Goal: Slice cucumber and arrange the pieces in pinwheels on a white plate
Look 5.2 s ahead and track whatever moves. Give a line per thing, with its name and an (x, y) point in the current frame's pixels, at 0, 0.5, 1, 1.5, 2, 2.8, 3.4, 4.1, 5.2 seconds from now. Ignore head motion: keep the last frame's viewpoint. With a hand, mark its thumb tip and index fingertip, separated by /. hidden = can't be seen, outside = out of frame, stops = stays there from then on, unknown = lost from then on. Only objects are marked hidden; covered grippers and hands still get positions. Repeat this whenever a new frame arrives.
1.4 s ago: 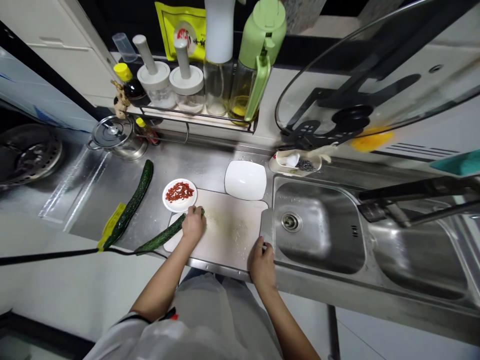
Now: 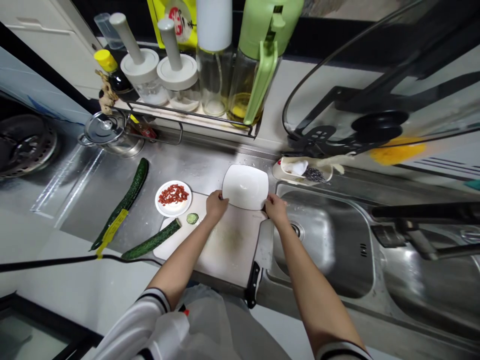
white square plate with dark rim: (245, 187) (240, 212) (237, 228) stops
thin cucumber slice: hidden hidden hidden hidden hidden hidden (213, 229) (229, 242) (239, 211)
left hand: (227, 199)/(225, 198) (219, 227)/(214, 226) (215, 243)/(210, 242) (214, 243)/(210, 242) (190, 224)/(189, 219) (189, 220)/(188, 219) (210, 227)/(210, 227) (229, 230)/(228, 238) (236, 209)/(239, 209)
right hand: (269, 200)/(263, 195) (262, 226)/(264, 220) (255, 243)/(263, 236) (254, 244)/(261, 238) (255, 245)/(262, 236) (257, 247)/(263, 239) (248, 242)/(247, 233) (235, 239)/(232, 240) (244, 216)/(243, 217)

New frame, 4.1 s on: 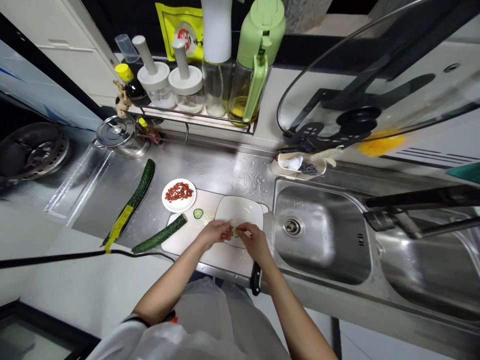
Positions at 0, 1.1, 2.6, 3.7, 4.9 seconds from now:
thin cucumber slice: (234, 232) (241, 205) stops
left hand: (233, 221)/(232, 230) (238, 203)/(241, 204) (239, 205)/(243, 201) (198, 216)/(196, 215) (198, 216)/(197, 213)
right hand: (239, 229)/(237, 231) (247, 210)/(245, 211) (244, 218)/(240, 214) (241, 234)/(238, 230) (242, 235)/(238, 232)

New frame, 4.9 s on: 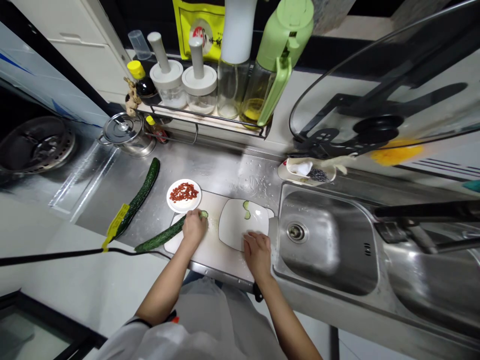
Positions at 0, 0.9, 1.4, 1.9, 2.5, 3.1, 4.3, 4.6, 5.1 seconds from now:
thin cucumber slice: hidden (215, 223) (233, 238) (241, 233) (246, 221) (247, 208) stops
left hand: (202, 217)/(201, 215) (210, 224)/(212, 224) (236, 234)/(234, 234) (242, 226)/(242, 230) (242, 220)/(241, 218) (242, 210)/(242, 207) (239, 212)/(241, 208) (238, 211)/(239, 208) (201, 217)/(199, 213)
right hand: (247, 240)/(243, 236) (245, 240)/(240, 236) (237, 234)/(235, 233) (244, 232)/(242, 233) (252, 221)/(253, 221) (254, 209)/(253, 209) (252, 210)/(251, 210) (253, 211)/(252, 210) (253, 225)/(250, 223)

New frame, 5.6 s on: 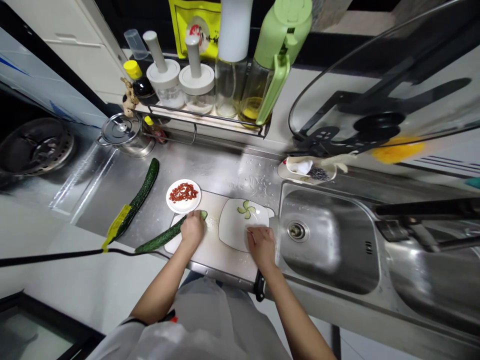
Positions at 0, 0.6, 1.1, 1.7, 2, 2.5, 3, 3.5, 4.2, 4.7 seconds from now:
thin cucumber slice: hidden (204, 216) (236, 235) (246, 239) (251, 235) (257, 230) (256, 231) (261, 230) stops
left hand: (201, 216)/(200, 215) (205, 218)/(207, 216) (237, 233)/(236, 231) (246, 235)/(247, 236) (248, 233)/(246, 230) (250, 230)/(251, 227) (250, 230)/(251, 229) (252, 233)/(257, 232) stops
right hand: (250, 232)/(247, 230) (246, 235)/(243, 232) (239, 234)/(237, 234) (249, 240)/(247, 239) (256, 237)/(255, 239) (265, 231)/(265, 232) (265, 229)/(264, 229) (263, 242)/(262, 231) stops

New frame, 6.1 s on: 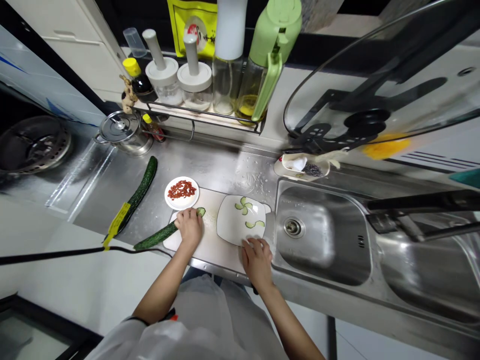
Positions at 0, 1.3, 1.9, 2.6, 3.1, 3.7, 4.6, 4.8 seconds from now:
thin cucumber slice: hidden (241, 241) (248, 238) (255, 228) (255, 224) stops
left hand: (198, 215)/(197, 213) (242, 230)/(240, 240) (248, 235)/(246, 232) (254, 222)/(254, 221) (255, 217)/(256, 217) (255, 216)/(255, 218) (219, 212)/(221, 209) (202, 214)/(200, 210)
right hand: (245, 249)/(242, 241) (245, 238)/(242, 240) (253, 240)/(250, 241) (260, 235)/(257, 234) (260, 230)/(256, 228) (259, 231)/(257, 231) (259, 237)/(256, 236) (253, 239)/(251, 238)

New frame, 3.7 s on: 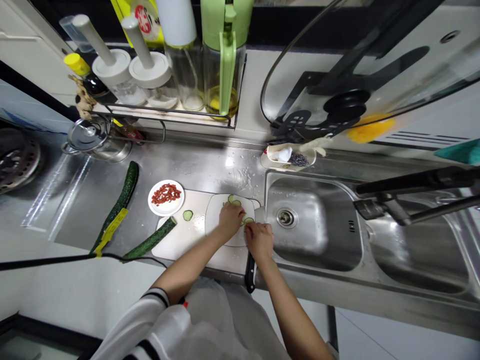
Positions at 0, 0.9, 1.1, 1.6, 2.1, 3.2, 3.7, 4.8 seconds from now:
left hand: (243, 213)/(244, 215) (206, 214)/(208, 210) (188, 217)/(186, 213) stops
right hand: (248, 228)/(247, 228) (248, 235)/(245, 234) (242, 238)/(240, 236) (238, 240)/(236, 238) (237, 240)/(235, 239) stops

